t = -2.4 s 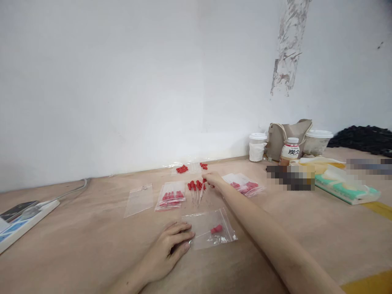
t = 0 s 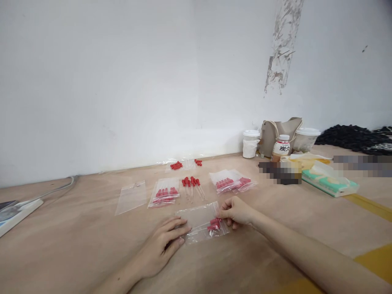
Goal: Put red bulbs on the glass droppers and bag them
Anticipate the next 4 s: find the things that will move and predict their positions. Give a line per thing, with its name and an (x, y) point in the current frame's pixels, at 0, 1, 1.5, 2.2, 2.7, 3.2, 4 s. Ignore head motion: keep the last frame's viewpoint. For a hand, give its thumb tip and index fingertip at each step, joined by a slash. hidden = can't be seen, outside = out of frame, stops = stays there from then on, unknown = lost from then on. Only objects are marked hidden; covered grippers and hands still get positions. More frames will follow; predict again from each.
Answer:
glass dropper with red bulb: (200, 188) (203, 186) (232, 196) (212, 216) (199, 221) stops
glass dropper with red bulb: hidden (197, 187) (197, 187) (197, 187) (197, 187) (201, 181) (225, 198)
right hand: (214, 215)/(222, 216) (196, 177)/(197, 175) (230, 186)/(236, 178) (219, 214)/(216, 212) (215, 191)/(214, 190) (202, 179)/(203, 172) (228, 192)/(233, 189)

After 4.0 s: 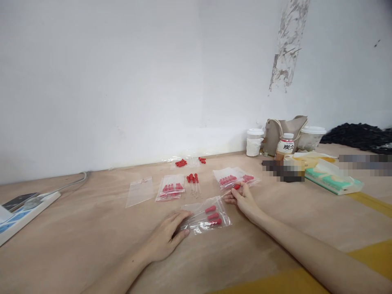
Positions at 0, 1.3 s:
glass dropper with red bulb: (228, 193) (202, 214)
right hand: (231, 188)/(236, 186) (217, 191)/(217, 190)

